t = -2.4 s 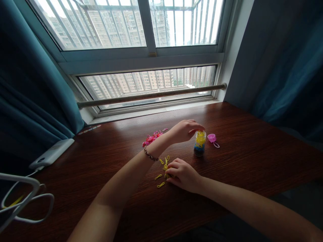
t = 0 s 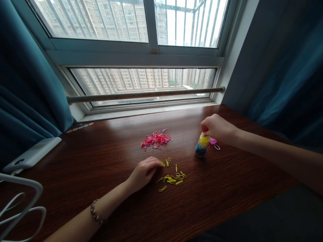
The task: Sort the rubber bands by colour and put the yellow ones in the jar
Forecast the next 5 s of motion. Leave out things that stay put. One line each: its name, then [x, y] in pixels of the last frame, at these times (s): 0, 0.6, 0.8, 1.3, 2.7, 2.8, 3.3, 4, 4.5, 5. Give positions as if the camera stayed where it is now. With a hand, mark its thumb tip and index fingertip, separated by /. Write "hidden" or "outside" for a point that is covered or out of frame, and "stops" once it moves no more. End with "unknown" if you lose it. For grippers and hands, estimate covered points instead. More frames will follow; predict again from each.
bunch of yellow rubber bands: hidden hidden hidden hidden hidden hidden [162, 180] [161, 173] [179, 138] [206, 133]
bunch of yellow rubber bands: hidden hidden hidden hidden hidden hidden [175, 179] [172, 179] [168, 179] [167, 179]
left hand: [156, 167]/[163, 167] [156, 167]/[164, 167] [156, 166]/[163, 168] [156, 166]/[163, 168] [165, 182]/[170, 168] [165, 185]/[170, 170] [162, 190]/[160, 182] [160, 176]/[159, 178] [179, 141]/[178, 139] [205, 132]/[206, 133]
right hand: [208, 133]/[205, 134] [201, 129]/[202, 129] [202, 128]/[202, 129] [209, 134]/[203, 130] [206, 138]/[200, 133] [205, 136]/[201, 133] [182, 184]/[183, 179] [177, 175]/[176, 177] [172, 185]/[172, 185] [171, 183]/[170, 185]

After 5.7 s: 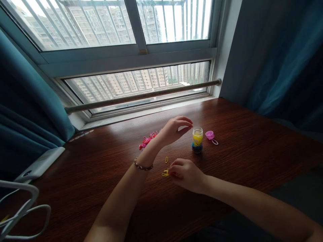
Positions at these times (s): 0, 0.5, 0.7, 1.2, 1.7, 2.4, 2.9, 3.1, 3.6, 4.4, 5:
bunch of yellow rubber bands: [166, 173] [198, 129] [198, 131] hidden hidden hidden hidden hidden hidden hidden hidden
bunch of yellow rubber bands: hidden [169, 175] [169, 175] [169, 175] [171, 175] [172, 175] [173, 178] [173, 178] [168, 164] stops
bunch of yellow rubber bands: hidden hidden hidden hidden hidden hidden hidden hidden [175, 182] [174, 162] [184, 163]
left hand: [191, 129]/[195, 129] [161, 170]/[164, 158] [163, 176]/[165, 163] [164, 180]/[166, 164] [168, 174]/[170, 171] [170, 174]/[170, 173] [168, 180]/[171, 181] [168, 179]/[169, 180] [163, 165]/[166, 166] [163, 163]/[166, 163] [165, 164]/[166, 165]
right hand: [171, 176]/[168, 177] [203, 129]/[200, 129] [202, 129]/[199, 130] [199, 128]/[198, 129] [198, 165]/[195, 168] [189, 159]/[187, 162] [189, 158]/[186, 160] [184, 170]/[182, 170] [180, 182]/[177, 185] [176, 161]/[176, 161] [188, 162]/[185, 163]

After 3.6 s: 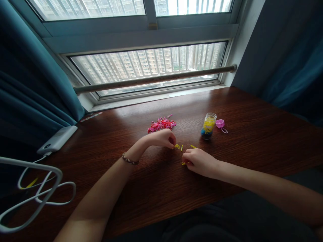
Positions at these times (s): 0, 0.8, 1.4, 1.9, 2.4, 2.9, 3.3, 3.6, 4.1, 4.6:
small clear jar: [208, 126] [208, 126] [208, 126] [208, 126] [208, 126] [208, 126] [205, 121] [202, 120] [201, 115] [203, 113]
bunch of yellow rubber bands: [177, 147] [177, 145] [177, 146] [179, 144] [181, 142] [206, 110] [212, 104] [194, 102] [192, 94] [199, 99]
bunch of yellow rubber bands: [184, 163] [183, 145] [192, 147] [214, 110] hidden hidden hidden hidden hidden hidden
left hand: [172, 147]/[175, 148] [172, 145]/[174, 146] [174, 147]/[175, 147] [175, 145]/[177, 145] [178, 144]/[178, 144] [202, 113]/[202, 114] [212, 109]/[210, 109] [196, 105]/[193, 106] [193, 97]/[190, 97] [199, 99]/[199, 100]
right hand: [188, 163]/[186, 165] [185, 145]/[185, 145] [196, 147]/[193, 147] [216, 113]/[216, 106] [216, 109]/[211, 110] [227, 112]/[222, 112] [205, 123]/[210, 111] [203, 127]/[204, 118] [203, 127]/[207, 118] [205, 126]/[211, 116]

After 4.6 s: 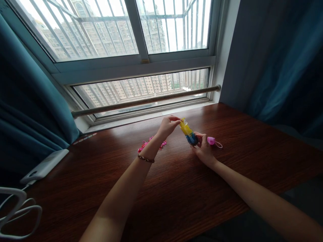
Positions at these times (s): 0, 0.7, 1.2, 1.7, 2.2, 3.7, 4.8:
small clear jar: [189, 133] [189, 133] [186, 137] [174, 134] [183, 140] [199, 137] [197, 137]
yellow rubber band: hidden [188, 151] [188, 151] [191, 140] [181, 132] hidden hidden
left hand: [183, 121]/[183, 122] [180, 122]/[179, 119] [186, 134]/[184, 125] [178, 132]/[174, 124] [189, 142]/[187, 132] [146, 150]/[148, 146] [143, 154]/[144, 155]
right hand: [191, 145]/[196, 135] [191, 145]/[196, 135] [187, 151]/[192, 139] [194, 141]/[194, 139] [187, 133]/[184, 134] [194, 141]/[202, 127] [155, 155]/[152, 157]

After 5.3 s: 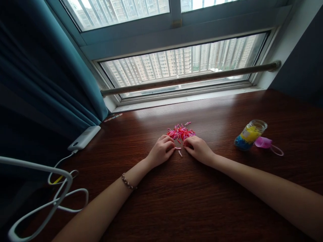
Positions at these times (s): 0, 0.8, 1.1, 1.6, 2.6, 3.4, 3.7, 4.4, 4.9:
light pink rubber band: [180, 153] [184, 167] stops
dark pink rubber band: hidden hidden [187, 141] [189, 175] stops
pale pink rubber band: [177, 149] [177, 149] [177, 149] [180, 152] [180, 170] [188, 183] stops
pink rubber band: hidden hidden hidden [163, 138] [162, 136] [176, 161] stops
left hand: [175, 148]/[176, 150] [181, 168]/[182, 172] [167, 140]/[169, 142] [161, 136]/[162, 135] [162, 135]/[161, 134] [176, 149]/[177, 149] [161, 137]/[163, 134] [166, 140]/[168, 139] [167, 140]/[168, 137]
right hand: [187, 147]/[184, 147] [189, 142]/[188, 144] [187, 142]/[187, 143] [182, 154]/[183, 153] [181, 168]/[183, 167] [193, 138]/[188, 137] [194, 137]/[189, 135] [189, 141]/[188, 141] [190, 136]/[190, 137]

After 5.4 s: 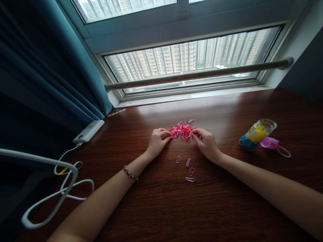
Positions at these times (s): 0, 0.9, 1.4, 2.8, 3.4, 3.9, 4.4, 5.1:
pink rubber band: hidden [190, 136] [178, 153] [178, 153] [178, 153] [178, 153] hidden hidden
light pink rubber band: hidden hidden hidden hidden [192, 133] [186, 174] stops
light pink rubber band: hidden hidden hidden hidden [167, 132] [166, 132] [179, 153] [179, 160]
left hand: [171, 137]/[172, 136] [172, 137]/[173, 140] [172, 137]/[172, 136] [169, 134]/[170, 132] [168, 132]/[168, 132] [167, 133]/[168, 130] [179, 152]/[184, 154] [180, 156]/[180, 158]
right hand: [193, 135]/[191, 136] [193, 137]/[190, 138] [196, 136]/[195, 134] [194, 132]/[194, 129] [194, 132]/[193, 131] [181, 157]/[182, 158] [193, 137]/[191, 138] [194, 136]/[194, 137]

